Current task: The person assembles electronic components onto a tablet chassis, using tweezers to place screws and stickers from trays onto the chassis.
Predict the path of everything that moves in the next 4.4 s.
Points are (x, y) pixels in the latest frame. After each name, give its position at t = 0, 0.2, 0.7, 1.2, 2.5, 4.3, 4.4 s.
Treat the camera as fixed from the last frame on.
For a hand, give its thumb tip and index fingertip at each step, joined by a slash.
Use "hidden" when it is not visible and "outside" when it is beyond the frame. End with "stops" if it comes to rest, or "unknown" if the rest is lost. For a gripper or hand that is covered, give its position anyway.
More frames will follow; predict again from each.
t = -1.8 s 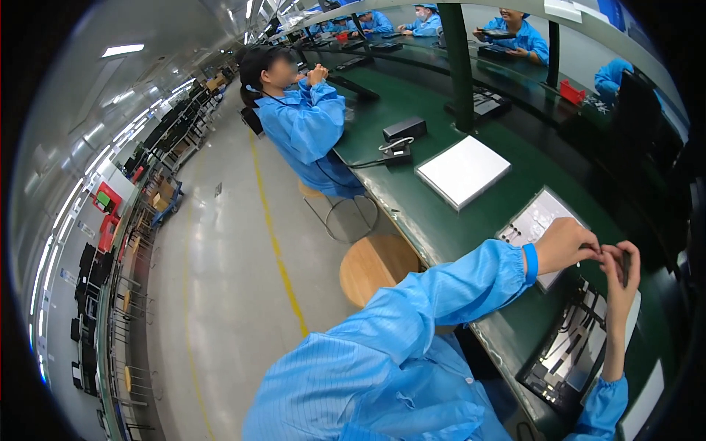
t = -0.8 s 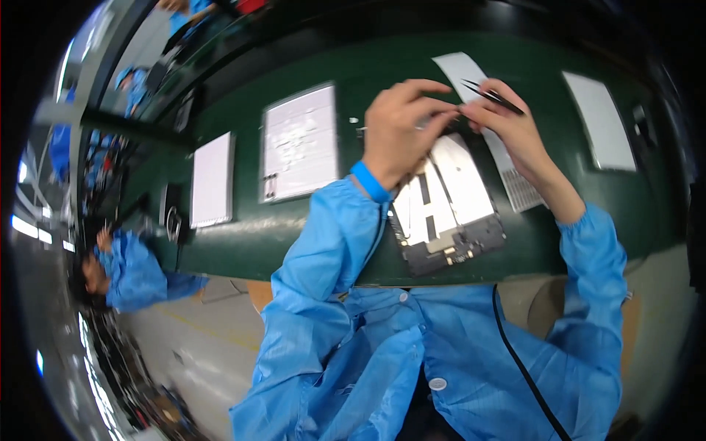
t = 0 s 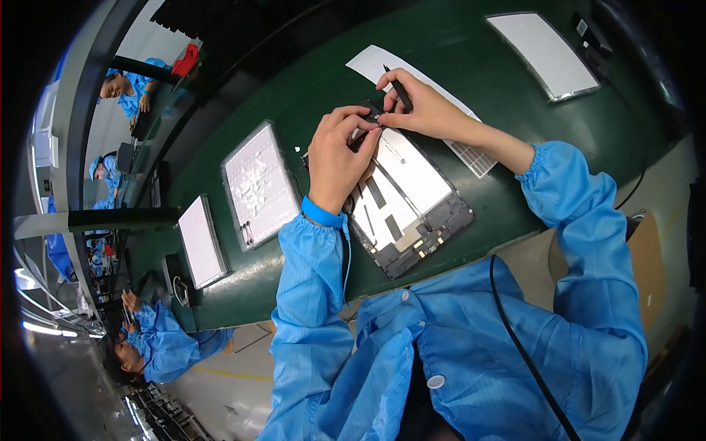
black tweezers: (400, 90) (395, 88) (369, 92) (425, 102) (403, 78) hidden hidden
stack of tablet chassis: hidden hidden hidden hidden (134, 42) outside outside
left hand: (374, 131)/(369, 127) (374, 134)/(370, 128) (372, 133)/(368, 128) (358, 134)/(344, 110) (377, 171)/(369, 149) (147, 4)/outside (145, 5)/outside
right hand: (381, 121)/(380, 91) (382, 119)/(375, 88) (379, 126)/(361, 97) (418, 136)/(420, 110) (406, 81)/(385, 68) outside outside

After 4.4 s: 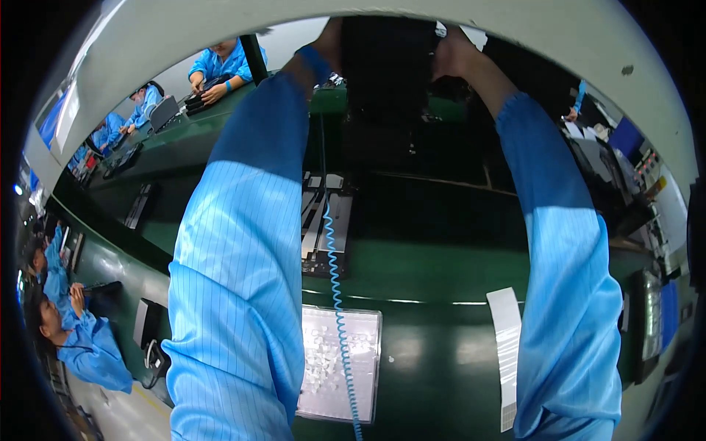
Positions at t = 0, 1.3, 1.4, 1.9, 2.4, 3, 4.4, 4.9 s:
black tweezers: hidden (515, 438) outside (536, 405) (526, 340) (526, 342) outside outside
stack of tablet chassis: (386, 51) (474, 418) (461, 432) (455, 434) (455, 434) (455, 434) (426, 440) (480, 411)
left hand: (346, 2)/(366, 27) outside/(397, 406) outside/(390, 423) (393, 387)/(406, 337) (387, 83)/(401, 68) (415, 121)/(419, 92) outside outside
right hand: (438, 17)/(421, 47) outside/(516, 407) outside/(503, 422) (514, 414)/(534, 376) (508, 349)/(520, 324) (505, 356)/(517, 335) outside/(507, 435) outside

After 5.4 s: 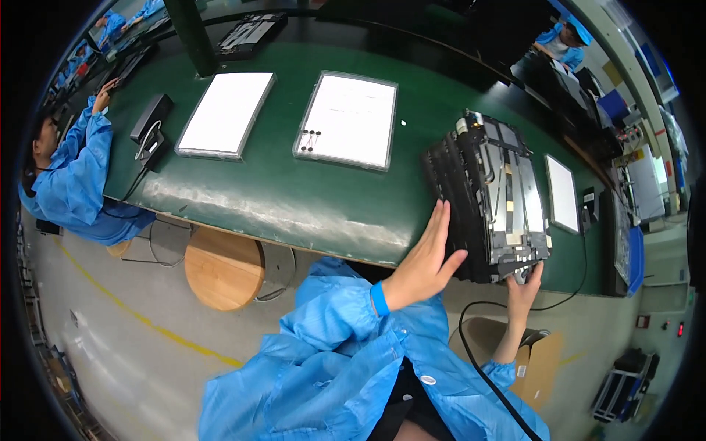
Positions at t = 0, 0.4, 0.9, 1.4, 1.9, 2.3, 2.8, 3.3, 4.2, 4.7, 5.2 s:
black tweezers: (513, 293) (526, 263) (539, 225) (518, 197) (528, 215) (524, 219) (529, 220) (524, 206) (526, 201) (544, 151) (484, 73)
stack of tablet chassis: (496, 198) (472, 157) (475, 150) (470, 153) stops
long white sheet of grey stickers: (516, 174) (516, 174) (516, 174) (512, 179) (521, 184) (511, 193) (514, 193) (511, 179) (502, 177) stops
small grey rectangular sticker: hidden hidden hidden hidden hidden hidden hidden hidden (503, 213) (521, 152) (454, 86)
left hand: (463, 259)/(443, 204) (435, 253)/(418, 188) (450, 215)/(435, 153) (484, 281)/(500, 273) (504, 232)/(519, 196) (503, 219)/(499, 213) (506, 220)/(501, 208) (487, 265)/(508, 230) (488, 272)/(503, 232) (512, 286)/(523, 270) (442, 87)/(450, 77)
right hand: (507, 273)/(531, 255) (466, 239)/(494, 225) (521, 227)/(532, 199) (499, 212)/(509, 190) (510, 220)/(518, 208) (509, 233)/(516, 220) (516, 226)/(519, 218) (516, 202)/(519, 185) (518, 202)/(514, 203) (544, 147)/(533, 146) (474, 67)/(467, 75)

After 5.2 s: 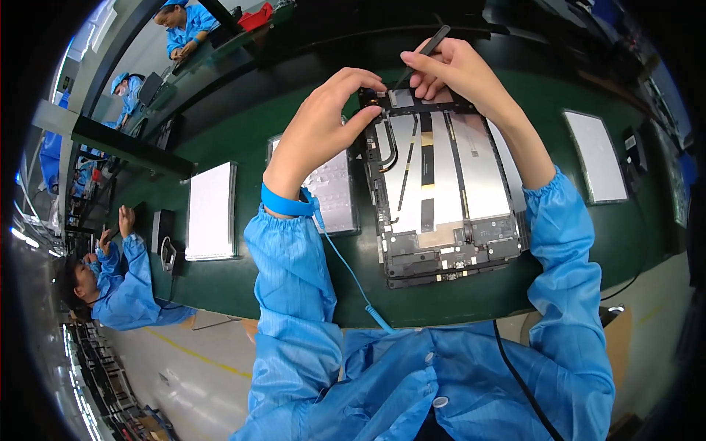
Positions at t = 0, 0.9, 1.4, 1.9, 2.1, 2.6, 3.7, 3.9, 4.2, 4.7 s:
black tweezers: (424, 55) (435, 41) (563, 159) (542, 184) (541, 185) (509, 72) (463, 59) (460, 59) (466, 61) (476, 54)
small grey rectangular sticker: hidden hidden hidden (515, 210) (517, 210) (484, 86) (435, 95) hidden hidden hidden
left hand: (376, 108)/(380, 89) (381, 109)/(391, 105) (462, 97)/(480, 89) (495, 199)/(499, 205) (495, 200)/(500, 203) (441, 92)/(453, 96) (418, 96)/(430, 88) (424, 101)/(434, 96) (429, 104)/(436, 98) (428, 105)/(445, 84)
right hand: (402, 59)/(409, 68) (410, 51)/(411, 50) (546, 156)/(543, 157) (534, 187)/(533, 187) (533, 190)/(530, 188) (516, 65)/(504, 73) (448, 54)/(450, 67) (446, 56)/(449, 66) (449, 58)/(454, 68) (465, 47)/(459, 51)

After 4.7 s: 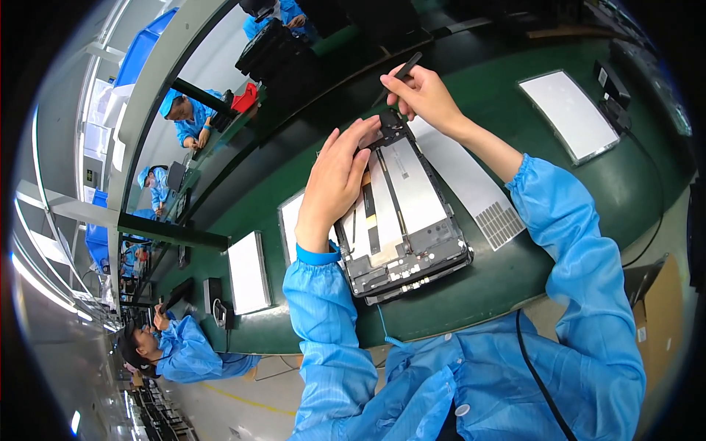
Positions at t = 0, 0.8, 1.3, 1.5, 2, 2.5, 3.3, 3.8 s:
black tweezers: (397, 79) (406, 70) (412, 64) (410, 61) (406, 63) (263, 145) (275, 220) (274, 224)
left hand: (365, 147)/(374, 123) (306, 220)/(305, 207) (316, 246)/(312, 240) (315, 253)/(310, 245) (298, 255)/(295, 249) (304, 256)/(302, 250) (307, 268)/(302, 256) (304, 270)/(302, 258)
right hand: (382, 79)/(385, 84) (395, 67)/(394, 67) (400, 66)/(397, 66) (397, 65)/(393, 64) (392, 72)/(382, 67) (261, 159)/(256, 156) (276, 230)/(272, 230) (277, 233)/(275, 231)

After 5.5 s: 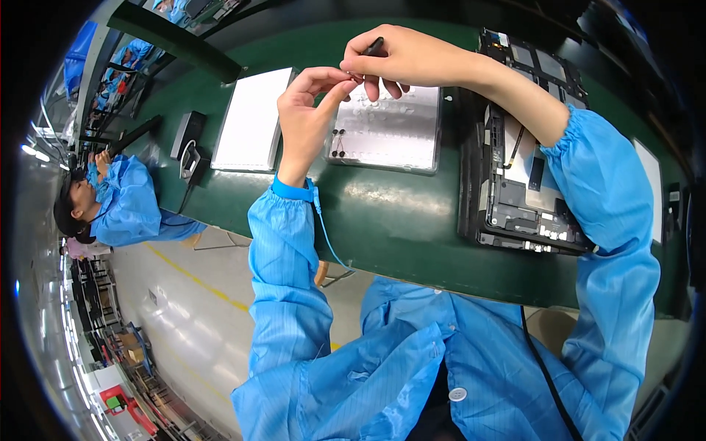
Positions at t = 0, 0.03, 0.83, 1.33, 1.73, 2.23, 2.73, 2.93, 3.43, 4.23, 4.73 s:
black tweezers: (371, 50) (373, 50) (381, 50) (383, 49) (384, 35) outside (622, 63) (612, 66) (569, 73) (582, 76) (582, 93)
small round black pad: (355, 77) (357, 78) (366, 81) (373, 82) (374, 63) (477, 41) (598, 52) (595, 55) (546, 76) hidden hidden
left hand: (349, 82)/(344, 73) (350, 82)/(344, 74) (364, 87)/(356, 77) (366, 88)/(358, 83) (374, 79)/(367, 62) (450, 2)/outside (588, 47)/(588, 37) (577, 67)/(574, 58) (557, 89)/(549, 81) (553, 75)/(542, 60) (551, 75)/(538, 69)
right hand: (345, 67)/(359, 85) (346, 67)/(360, 85) (359, 62)/(372, 78) (363, 64)/(376, 79) (366, 50)/(381, 61) outside (606, 55)/(597, 41) (593, 52)/(595, 48) (554, 78)/(555, 67) (560, 78)/(571, 62) (565, 102)/(571, 82)

